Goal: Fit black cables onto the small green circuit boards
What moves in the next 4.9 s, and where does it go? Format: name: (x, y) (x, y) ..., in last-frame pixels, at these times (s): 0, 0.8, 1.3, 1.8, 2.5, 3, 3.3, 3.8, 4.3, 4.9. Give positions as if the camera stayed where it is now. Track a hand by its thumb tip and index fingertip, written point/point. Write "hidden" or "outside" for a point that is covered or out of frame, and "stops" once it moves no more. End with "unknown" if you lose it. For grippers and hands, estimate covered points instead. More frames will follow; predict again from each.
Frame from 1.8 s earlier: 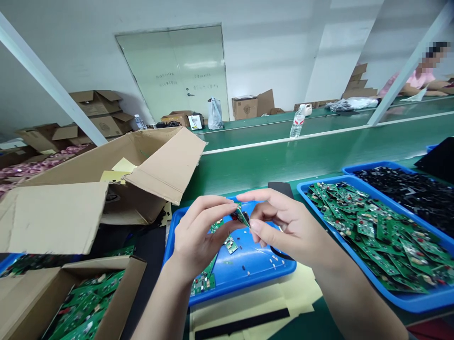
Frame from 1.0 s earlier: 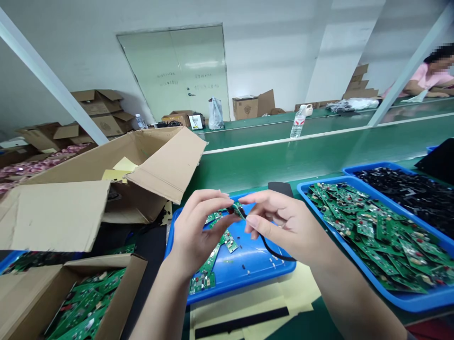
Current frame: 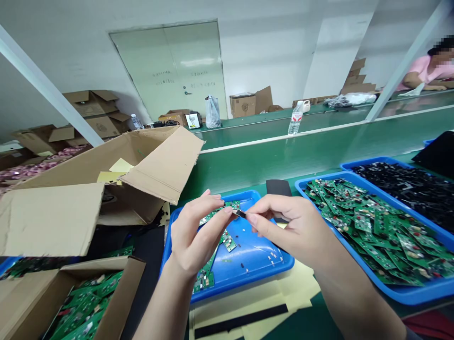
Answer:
small green circuit board: (233, 208) (238, 212) (236, 213) (246, 219) (243, 225) (238, 229) (233, 202) (234, 207) (235, 209) (243, 220)
thin black strip: (243, 215) (244, 217) hidden hidden hidden (253, 192) (261, 190) (276, 248) (272, 270) (287, 272)
left hand: (226, 217)/(235, 209) (240, 223)/(236, 203) (242, 227)/(239, 193) (250, 231)/(252, 198) (241, 220)/(253, 203) (245, 221)/(253, 209) (235, 210)/(240, 191) (229, 219)/(246, 213) (226, 217)/(235, 208) (241, 230)/(250, 205)
right hand: (250, 218)/(247, 230) (244, 220)/(241, 216) (245, 220)/(239, 222) (256, 206)/(252, 217) (267, 193)/(254, 198) (261, 200)/(240, 205) (305, 213)/(301, 189) (267, 205)/(255, 197) (249, 230)/(234, 200) (250, 231)/(231, 200)

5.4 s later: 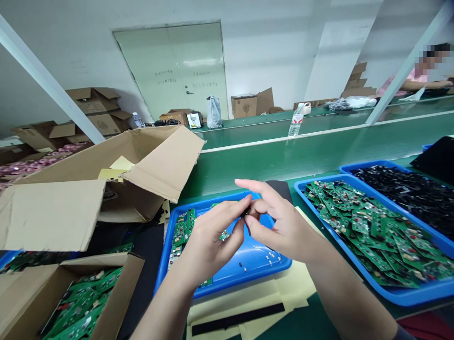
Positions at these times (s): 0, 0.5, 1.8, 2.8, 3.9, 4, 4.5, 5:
small green circuit board: (246, 212) (250, 215) (254, 232) (240, 229) hidden hidden hidden hidden
left hand: (242, 222)/(260, 199) (249, 224)/(263, 213) (243, 226)/(258, 221) (227, 208)/(236, 206) (235, 205)/(232, 196) (226, 210)/(224, 204) (227, 230)/(225, 225) (236, 239)/(232, 234)
right hand: (250, 221)/(233, 185) (254, 223)/(231, 192) (264, 218)/(242, 198) (246, 229)/(261, 245) (341, 206)/(345, 214) (369, 208)/(376, 207) (331, 211)/(329, 209) (239, 214)/(226, 206)

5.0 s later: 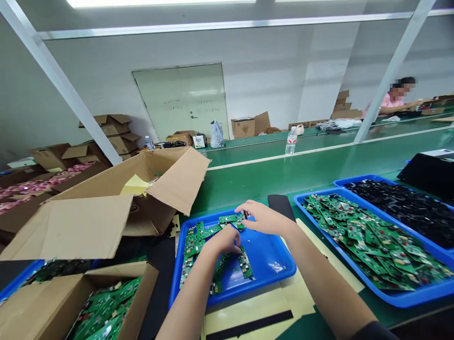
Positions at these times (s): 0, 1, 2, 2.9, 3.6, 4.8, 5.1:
thin black strip: hidden (265, 219) (248, 216) (252, 222) (244, 232) (268, 245) (274, 248)
small green circuit board: hidden (231, 221) (219, 217) (233, 218) (225, 217) (233, 226) (235, 228)
left hand: (244, 249)/(240, 245) (231, 225)/(237, 226) (224, 200)/(225, 191) (250, 213)/(243, 221) (242, 209)/(236, 218) (237, 216)/(248, 208) (237, 217)/(249, 206)
right hand: (247, 223)/(235, 216) (252, 207)/(249, 209) (253, 201)/(241, 194) (286, 207)/(243, 189) (265, 194)/(253, 188) (248, 216)/(247, 223) (247, 217)/(247, 225)

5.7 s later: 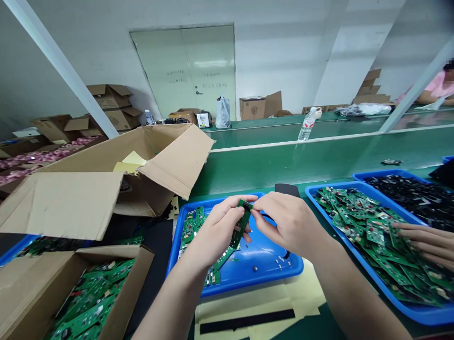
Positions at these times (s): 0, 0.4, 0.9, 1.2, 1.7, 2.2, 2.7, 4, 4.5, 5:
thin black strip: (287, 255) (290, 254) (275, 238) (265, 224) (268, 214) (267, 209) (267, 204) (258, 212) (288, 236) (294, 244)
small green circuit board: (241, 223) (243, 221) (248, 213) (246, 215) (253, 208) (243, 204) (249, 216) (242, 205) (251, 205) (245, 204)
left hand: (245, 209)/(259, 199) (250, 205)/(263, 203) (253, 205)/(253, 223) (253, 209)/(253, 229) (253, 213)/(267, 205) (252, 211)/(253, 196) (261, 227)/(266, 208) (248, 211)/(248, 193) (251, 214)/(258, 203) (248, 213)/(253, 206)
right hand: (257, 210)/(256, 220) (258, 208)/(258, 218) (260, 202)/(259, 207) (260, 202)/(250, 197) (263, 204)/(257, 204) (270, 207)/(261, 210) (278, 201)/(269, 205) (282, 242)/(270, 234) (272, 218)/(258, 198) (272, 228)/(258, 197)

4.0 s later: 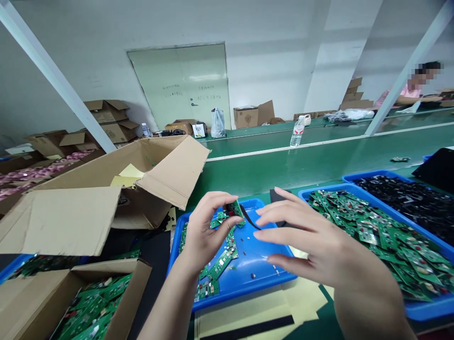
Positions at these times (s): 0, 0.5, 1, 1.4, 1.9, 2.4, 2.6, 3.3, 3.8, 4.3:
thin black strip: (249, 218) (276, 239) (280, 246) (291, 246) (288, 257) (271, 253) (263, 247) (274, 243) hidden hidden
small green circuit board: (234, 212) (241, 212) (236, 212) (247, 219) (249, 212) (253, 221) (252, 223) (246, 214) (248, 215) hidden
left hand: (240, 219)/(239, 201) (243, 221)/(247, 210) (240, 220)/(242, 214) (249, 229)/(252, 217) (249, 225)/(248, 200) (245, 215)/(248, 197) (245, 211)/(250, 197) (244, 206)/(252, 198) (250, 206)/(257, 205) (256, 214)/(263, 223)
right hand: (271, 245)/(259, 238) (261, 223)/(248, 206) (259, 232)/(247, 204) (258, 228)/(246, 202) (261, 222)/(253, 215) (260, 209)/(256, 222) (255, 209)/(252, 219) (261, 204)/(254, 207) (264, 200)/(254, 207) (261, 208)/(243, 208)

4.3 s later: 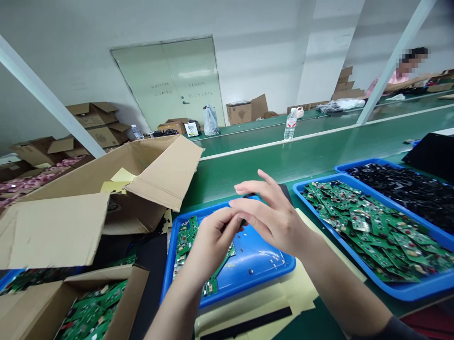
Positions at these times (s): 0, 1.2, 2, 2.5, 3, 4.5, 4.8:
thin black strip: hidden (278, 247) (275, 259) (273, 251) (271, 243) (252, 236) hidden
small green circuit board: hidden (242, 226) (250, 220) (247, 221) (245, 221) (234, 217) (274, 208)
left hand: (246, 213)/(254, 221) (243, 236)/(244, 214) (250, 233)/(264, 211) (247, 222)/(255, 217) (235, 215)/(240, 201) (228, 203)/(230, 199) (230, 210)/(229, 202)
right hand: (250, 207)/(232, 208) (248, 236)/(229, 205) (256, 227)/(234, 198) (253, 224)/(227, 207) (254, 217)/(239, 203) (240, 224)/(248, 230) (276, 211)/(279, 214)

